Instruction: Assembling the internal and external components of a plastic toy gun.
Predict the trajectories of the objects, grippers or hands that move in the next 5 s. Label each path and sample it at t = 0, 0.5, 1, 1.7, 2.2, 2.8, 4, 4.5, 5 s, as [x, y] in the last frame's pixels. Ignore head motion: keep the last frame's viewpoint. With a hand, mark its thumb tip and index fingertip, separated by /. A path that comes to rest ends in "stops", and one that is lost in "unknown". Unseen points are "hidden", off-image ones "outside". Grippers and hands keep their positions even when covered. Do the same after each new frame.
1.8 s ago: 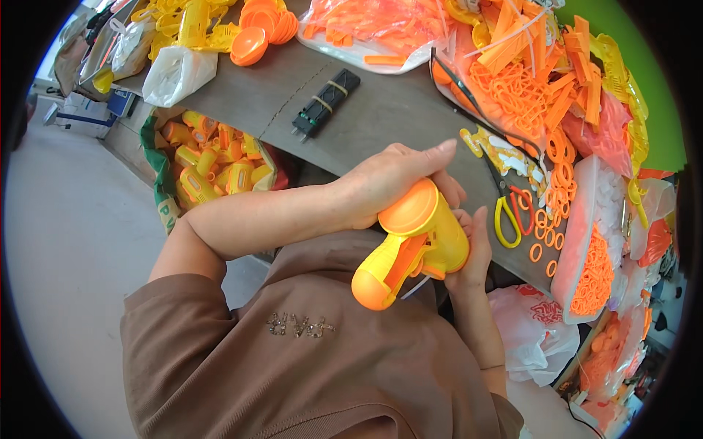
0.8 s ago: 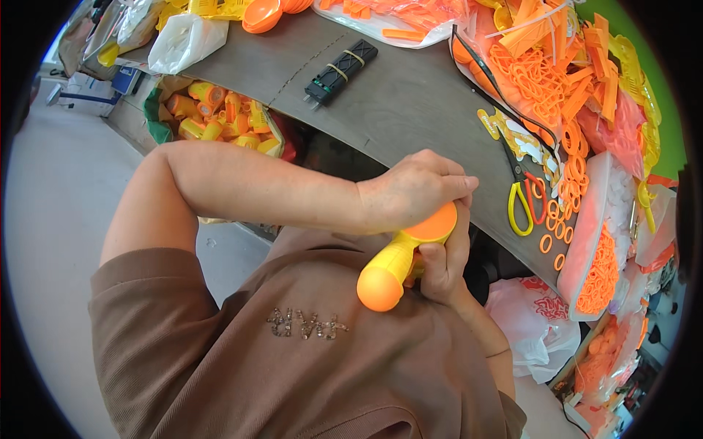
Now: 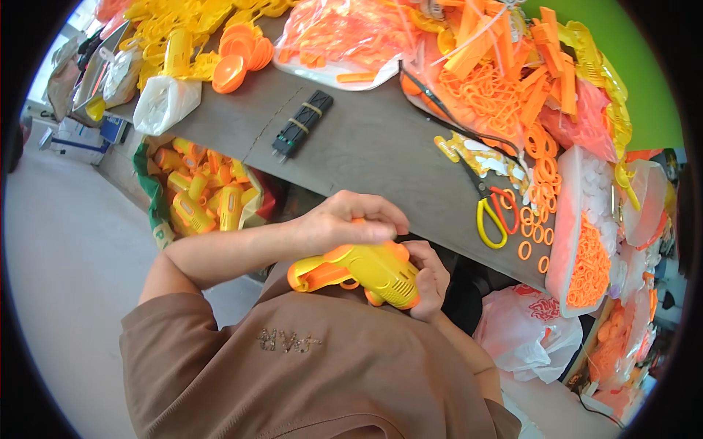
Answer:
yellow and orange toy gun: [368, 270] [358, 309] [409, 180] [414, 177] [396, 177] [388, 178] [411, 184] stops
orange oval trim ring: hidden hidden hidden hidden [420, 158] [397, 169] [401, 178] stops
oval Bubble sticker: hidden hidden hidden hidden hidden hidden hidden [471, 154] [496, 150]
left hand: [389, 254]/[404, 225] [357, 236]/[382, 259] [378, 111]/[393, 121] [393, 196]/[397, 140] [393, 198]/[395, 147] [396, 184]/[401, 149] [394, 194]/[392, 148] [391, 190]/[390, 145] [430, 161]/[433, 117]
right hand: [422, 267]/[395, 251] [410, 377]/[403, 326] [495, 160]/[455, 165] [481, 107]/[488, 101] [428, 161]/[425, 155] [414, 172]/[409, 167] [472, 158]/[475, 151] [473, 159]/[476, 151] [497, 151]/[496, 154]

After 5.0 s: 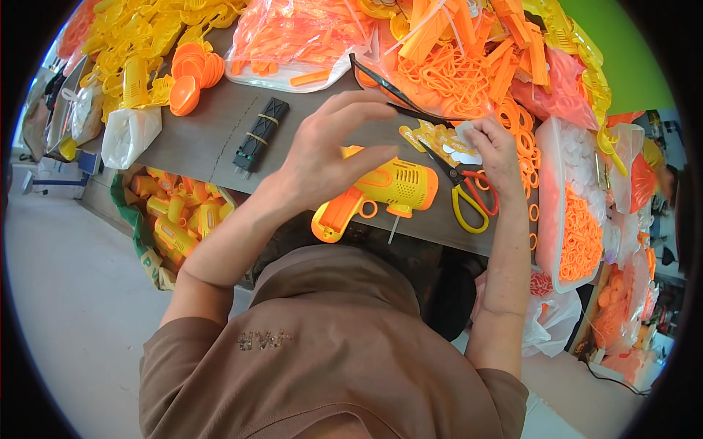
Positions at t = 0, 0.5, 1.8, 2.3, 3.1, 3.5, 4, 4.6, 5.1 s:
yellow and orange toy gun: [379, 187] [379, 187] [379, 187] [379, 187] [360, 181] [362, 178] [366, 178] [391, 165] [384, 177]
oval Bubble sticker: [466, 132] [447, 96] [387, 160] [416, 182] [370, 177] [372, 178] [370, 179] hidden hidden
oval Bubble sticker: hidden [443, 117] [345, 188] [320, 184] hidden hidden hidden [332, 189] hidden
left hand: [390, 157]/[389, 110] [439, 105]/[431, 102] [371, 154]/[370, 167] [328, 194]/[324, 195] [335, 220]/[326, 208] [334, 220]/[327, 209] [335, 219]/[329, 211] [326, 187]/[328, 188] [320, 208]/[314, 200]
right hand: [468, 132]/[467, 136] [446, 95]/[435, 98] [400, 177]/[407, 166] [429, 193]/[434, 173] [385, 188]/[392, 154] [383, 192]/[391, 160] [383, 210]/[387, 175] [373, 184]/[383, 136] [404, 113]/[406, 99]

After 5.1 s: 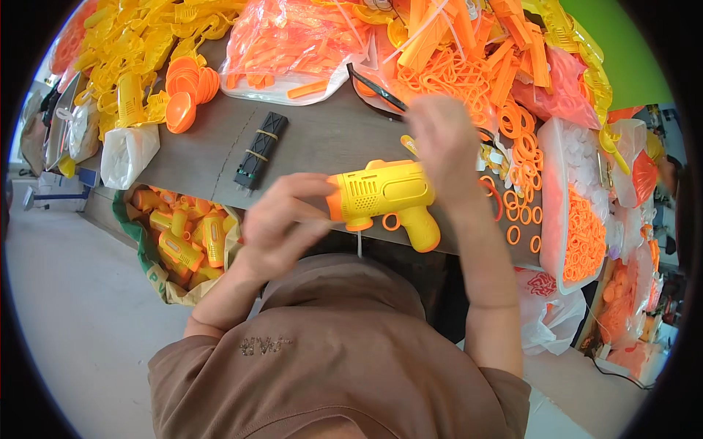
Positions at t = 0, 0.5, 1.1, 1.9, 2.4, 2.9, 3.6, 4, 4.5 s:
oval Bubble sticker: hidden hidden hidden hidden [399, 207] [390, 237] [452, 184] [409, 184] [404, 185]
left hand: [326, 226]/[319, 218] [366, 218]/[364, 209] [361, 218]/[355, 209] [366, 227]/[358, 219] [382, 205]/[385, 202] [362, 240]/[383, 228] [362, 211]/[384, 183] stops
right hand: [409, 124]/[411, 109] [441, 95]/[446, 92] [431, 164]/[438, 141] [408, 197]/[402, 177] [402, 225]/[418, 191] [400, 256]/[417, 212] [461, 197]/[472, 177] [422, 192]/[430, 173] [417, 192]/[424, 171]

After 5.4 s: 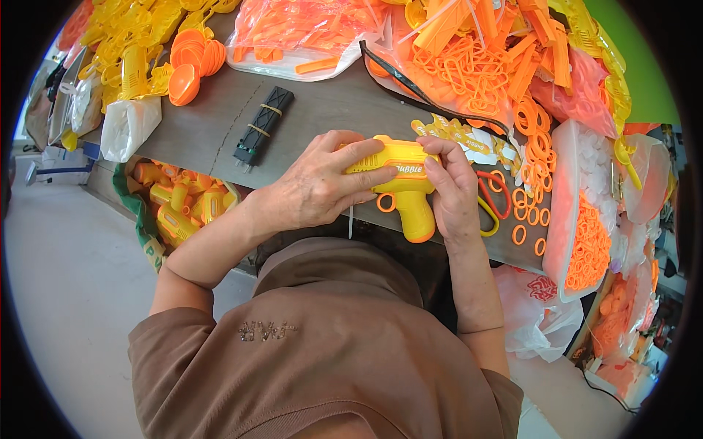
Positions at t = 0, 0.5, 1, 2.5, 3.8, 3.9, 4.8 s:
yellow and orange toy gun: [400, 172] [397, 174] [341, 240] hidden hidden hidden hidden
yellow gun half shell: hidden hidden hidden [589, 14] [610, 18] hidden [374, 171]
left hand: [364, 196]/[395, 172] [367, 195]/[385, 145] [333, 272]/[350, 200] [208, 173]/[186, 160] [212, 158]/[206, 149] [216, 159]/[211, 147] [358, 212]/[360, 158]
right hand: [428, 163]/[426, 148] [423, 168]/[424, 146] [358, 255]/[367, 190] [380, 236]/[385, 207] [594, 25]/[598, 29] [605, 25]/[606, 28] [421, 121]/[424, 108]

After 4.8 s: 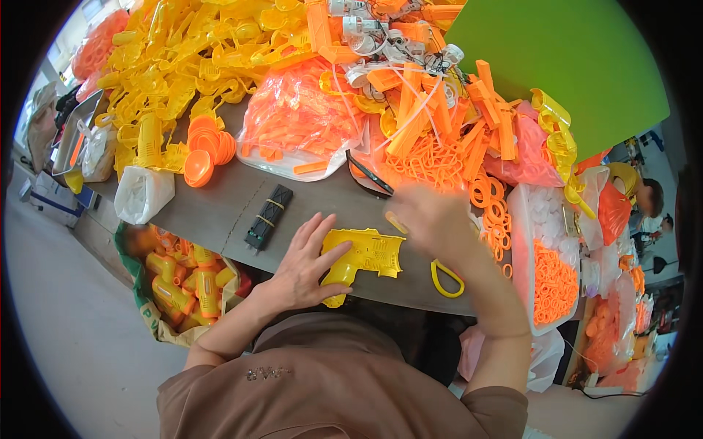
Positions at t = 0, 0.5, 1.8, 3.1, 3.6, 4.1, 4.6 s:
yellow gun half shell: [360, 255] [364, 243] [374, 262] stops
white motor with tube and wired orange battery box: hidden [426, 20] [408, 131] [432, 132] [484, 164] [459, 174] [356, 213]
white motor with tube and wired orange battery box: hidden hidden hidden [359, 120] [380, 140] [376, 141] hidden
left hand: [348, 288]/[348, 245] [350, 272]/[342, 225] [414, 154]/[376, 111] [311, 61]/[321, 43] [359, 100]/[357, 83] [363, 116]/[369, 95] [351, 153]/[400, 190]
right hand: [394, 215]/[396, 205] [433, 21]/[448, 11] [448, 43]/[443, 33] [473, 46]/[464, 36] [544, 79]/[532, 59] [504, 81]/[495, 65] [312, 193]/[298, 167]

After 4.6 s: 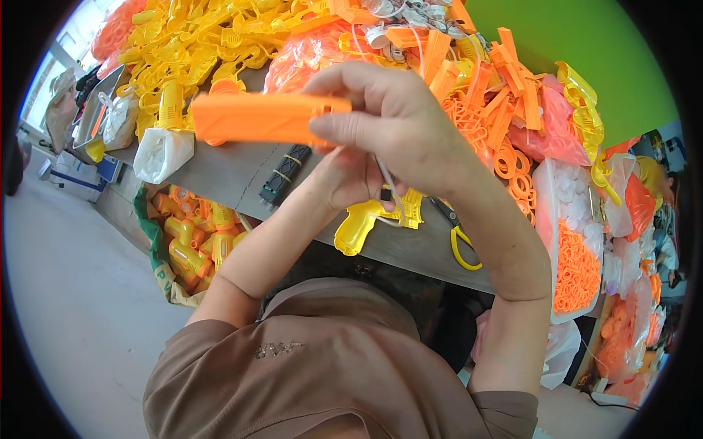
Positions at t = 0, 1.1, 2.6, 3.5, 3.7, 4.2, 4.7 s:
white motor with tube and wired orange battery box: [368, 159] [418, 110] [413, 102] [422, 116] [406, 156] [397, 176] [447, 196]
left hand: [365, 102]/[417, 143] [424, 117]/[426, 114] [423, 113]/[420, 106] [425, 124]/[423, 120] [401, 172]/[402, 155] [398, 190]/[391, 188] [414, 197]/[417, 179]
right hand: [318, 129]/[307, 107] [430, 152]/[438, 143] [409, 211]/[413, 203] [412, 163]/[410, 173] [402, 194]/[402, 200] [410, 204]/[409, 212] [414, 207]/[409, 217]

